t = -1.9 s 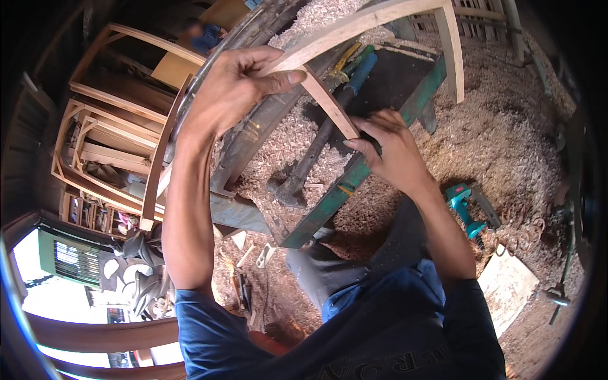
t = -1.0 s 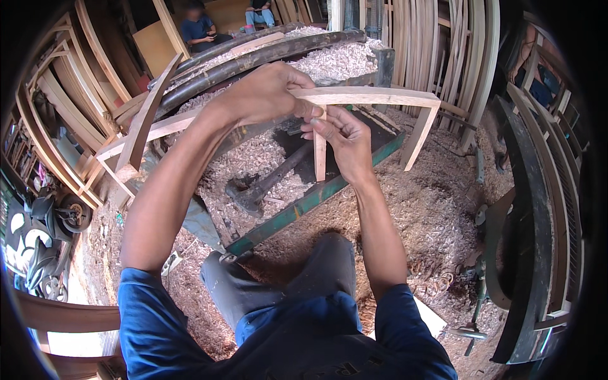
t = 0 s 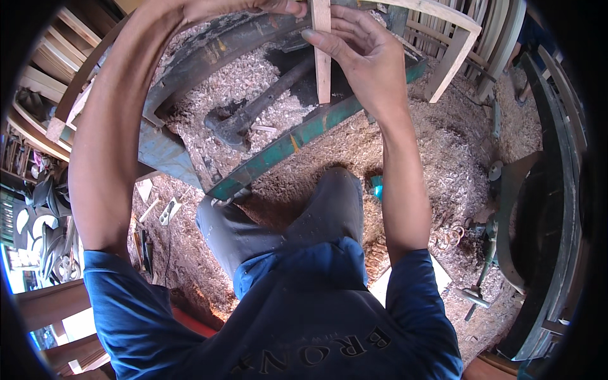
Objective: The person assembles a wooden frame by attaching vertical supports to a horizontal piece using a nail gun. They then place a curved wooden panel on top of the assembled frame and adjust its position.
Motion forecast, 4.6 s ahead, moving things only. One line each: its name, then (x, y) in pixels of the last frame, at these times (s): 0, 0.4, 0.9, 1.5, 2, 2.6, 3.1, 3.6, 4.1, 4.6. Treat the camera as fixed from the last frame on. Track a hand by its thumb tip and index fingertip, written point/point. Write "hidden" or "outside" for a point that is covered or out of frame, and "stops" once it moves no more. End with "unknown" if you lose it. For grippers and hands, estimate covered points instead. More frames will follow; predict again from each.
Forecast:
curved wooden frame with end legs: (257, 3) (412, 7) outside (241, 22) (252, 19) (233, 24) (230, 24) (230, 27) (236, 26) (196, 34)
short wooden support: (322, 52) (324, 52) (325, 51) (335, 61) (347, 60) (344, 61) (342, 61) (344, 61) (339, 61) (318, 53)
teal pneumatic nail gun: (377, 189) (377, 189) (391, 195) (417, 221) (526, 66) hidden hidden hidden hidden (410, 249)
left hand: (311, 19)/(321, 4) (308, 15)/(308, 8) (311, 13)/(305, 3) (304, 21)/(307, 18) (316, 18)/(315, 15) (317, 20)/(312, 19) (313, 21)/(301, 15) (314, 22)/(304, 15) (318, 20)/outside (236, 52)/(221, 11)
right hand: (314, 33)/(325, 11) (384, 90)/(388, 75) (381, 206)/(392, 191) (405, 232)/(412, 221) (536, 157)/(533, 158) unknown

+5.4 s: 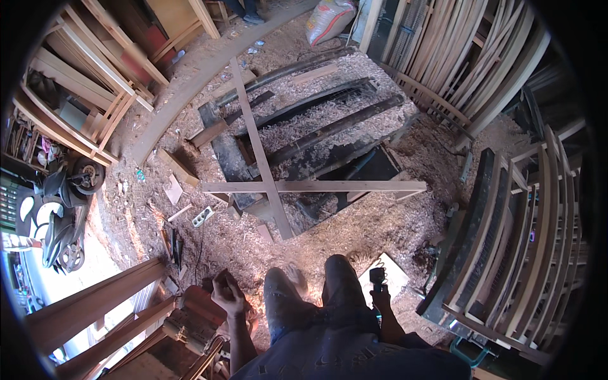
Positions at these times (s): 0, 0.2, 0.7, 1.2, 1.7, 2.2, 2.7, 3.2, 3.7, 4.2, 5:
curved wooden frame with end legs: (313, 186) (313, 186) (313, 186) (313, 186) (313, 186) (313, 186) (313, 186) (317, 188) (306, 267) (247, 308) (315, 315)
short wooden support: (357, 195) (357, 195) (357, 195) hidden hidden hidden hidden hidden (335, 249) (286, 284) (245, 327)
short wooden support: (314, 74) (314, 74) (314, 74) (314, 74) (313, 71) (166, 187) (302, 229) (301, 202) (271, 289) (211, 325) (313, 323)
teal pneumatic nail gun: (378, 282) (377, 300) (382, 307) (402, 272) (406, 269) (410, 276) (399, 311) (396, 321) (397, 302) (394, 296) (393, 252)
left hand: (227, 276)/(226, 271) (203, 265)/(202, 257) (278, 163)/(281, 157) (309, 85)/(305, 68) (296, 84)/(297, 73) (192, 188)/(191, 189) (305, 216)/(305, 209) (302, 195)/(291, 180) (275, 282)/(264, 274) (227, 316)/(215, 303) (314, 327)/(305, 318)
right hand: (370, 293)/(378, 286) (365, 310)/(377, 306) (368, 288)/(381, 285) (386, 269)/(398, 268) (391, 277)/(403, 275) (398, 279)/(407, 281) (388, 319)/(403, 313) (385, 333)/(400, 323) (388, 315)/(400, 303) (386, 308)/(397, 298) (386, 257)/(400, 249)

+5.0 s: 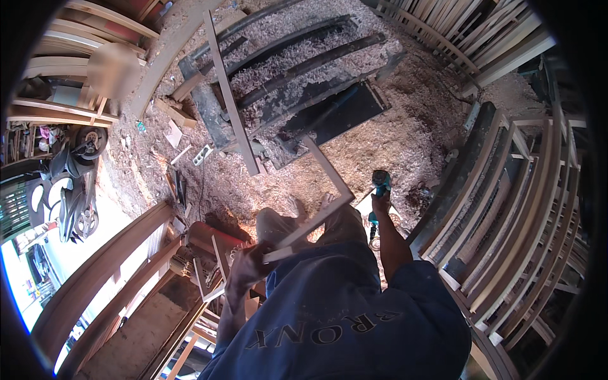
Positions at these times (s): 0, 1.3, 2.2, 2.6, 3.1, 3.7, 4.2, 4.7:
curved wooden frame with end legs: (280, 247) (294, 202) (297, 207) (293, 204) (282, 198) (292, 139) (292, 130) (296, 125)
short wooden support: (220, 256) (264, 204) (264, 204) (260, 207) (255, 196) (245, 175) (270, 172) (257, 161)
short wooden support: (278, 255) (318, 190) (304, 179) (304, 182) (312, 182) (330, 133) (321, 126) (325, 114)
teal pneumatic nail gun: (380, 190) (366, 175) stops
left hand: (281, 258)/(273, 250) (310, 193)/(309, 184) (309, 201)/(309, 194) (302, 201)/(302, 188) (303, 192)/(301, 182) (329, 137)/(325, 114) (319, 125)/(312, 103) (324, 124)/(319, 106)
right hand: (372, 194)/(388, 188) (322, 191)/(318, 182) (311, 188)/(308, 180) (305, 186)/(303, 181) (313, 188)/(306, 177) (331, 115)/(326, 102) (324, 130)/(335, 115) (321, 125)/(324, 110)

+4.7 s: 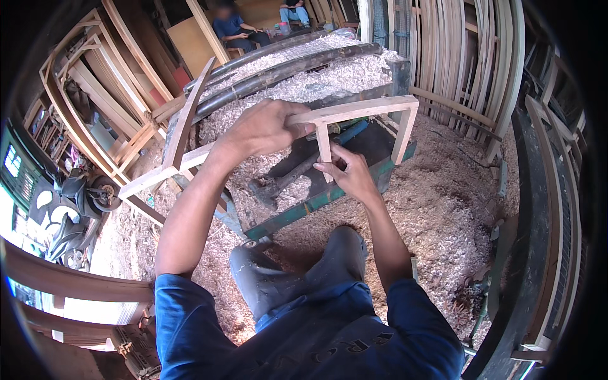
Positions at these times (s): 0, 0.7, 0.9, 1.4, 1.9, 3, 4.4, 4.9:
curved wooden frame with end legs: (266, 129) (274, 130) (269, 125) (267, 126) (247, 131) (266, 124) (267, 132) (271, 132)
short wooden support: (204, 190) (223, 202) (221, 203) (226, 203) (211, 180) (223, 206) (202, 187) (201, 183)
left hand: (312, 133)/(306, 117) (321, 134)/(313, 118) (321, 131)/(311, 119) (324, 125)/(315, 123) (316, 118)/(307, 120) (312, 124)/(306, 118) (315, 135)/(307, 120) (321, 135)/(315, 118)
right hand: (319, 167)/(321, 145) (313, 169)/(316, 145) (316, 168)/(318, 145) (316, 165)/(318, 147) (316, 132)/(313, 117) (307, 146)/(308, 125) (326, 121)/(314, 107) (334, 118)/(319, 106)

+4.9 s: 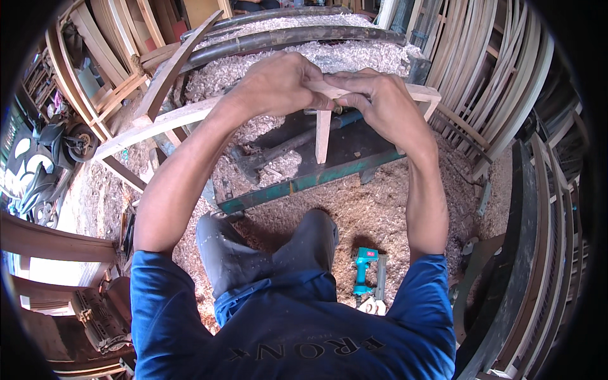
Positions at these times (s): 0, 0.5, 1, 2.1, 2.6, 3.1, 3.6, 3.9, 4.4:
curved wooden frame with end legs: (271, 95) (276, 90) (272, 91) (269, 94) (263, 96) (252, 97) (251, 97) (253, 97) (255, 91)
short wooden support: (179, 141) (182, 137) (197, 159) (180, 147) (175, 145) (179, 144) (178, 144) (177, 143) (194, 164)
short wooden support: (323, 133) (326, 134) (326, 130) (326, 129) (326, 129) (327, 129) (327, 129) (326, 129) (308, 124)
teal pneumatic nail gun: (368, 270) (368, 270) (368, 270) (377, 257) (507, 109) (340, 48) (348, 49) (388, 37) (418, 237)
left hand: (328, 111)/(323, 91) (329, 108)/(324, 90) (310, 98)/(313, 86) (314, 95)/(308, 87) (316, 94)/(309, 85) (318, 92)/(308, 85) (317, 92)/(308, 85) (313, 96)/(305, 89) (281, 87)/(271, 96)
right hand: (347, 96)/(333, 78) (353, 94)/(337, 77) (351, 95)/(336, 76) (372, 263)/(385, 259) (510, 123)/(509, 121) (401, 37)/(411, 34) (399, 45)/(409, 42) (425, 46)/(429, 44) (422, 257)/(423, 242)

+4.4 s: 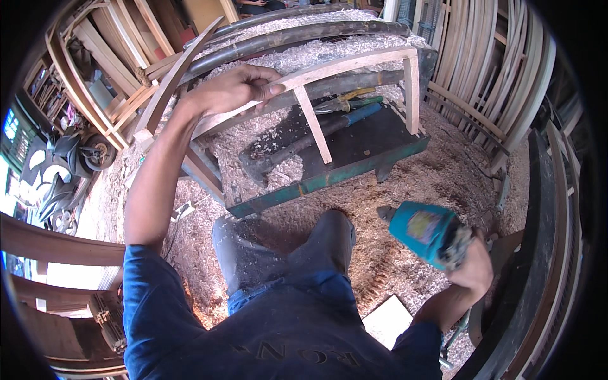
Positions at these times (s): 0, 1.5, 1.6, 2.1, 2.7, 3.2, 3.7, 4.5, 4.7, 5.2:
curved wooden frame with end legs: (257, 95) (245, 100) (248, 95) (245, 109) (249, 107) (246, 108) (221, 144) (47, 248) hidden hidden
short wooden support: (201, 171) (204, 180) (204, 186) (176, 155) (173, 150) (172, 153) hidden hidden hidden hidden
short wooden support: (313, 124) (306, 125) (309, 123) (317, 134) (318, 133) (318, 133) (273, 149) hidden hidden hidden
teal pneumatic nail gun: (432, 237) (390, 231) (413, 198) (405, 9) (359, 16) (362, 7) (475, 217) (402, 278) (414, 259) (437, 212)
left hand: (282, 89)/(274, 99) (267, 86)/(269, 91) (279, 89)/(272, 91) (298, 109)/(293, 98) (299, 109)/(295, 97) (299, 108)/(294, 97) (251, 150)/(236, 135) (49, 276)/(58, 234) unknown
right hand: (435, 258)/(437, 242) (417, 251)/(418, 215) (433, 236)/(437, 193) (418, 29)/(415, 15) (360, 36)/(360, 25) (368, 27)/(363, 20) (449, 231)/(482, 197) (387, 271)/(405, 265) (401, 249)/(419, 240) (432, 174)/(441, 182)

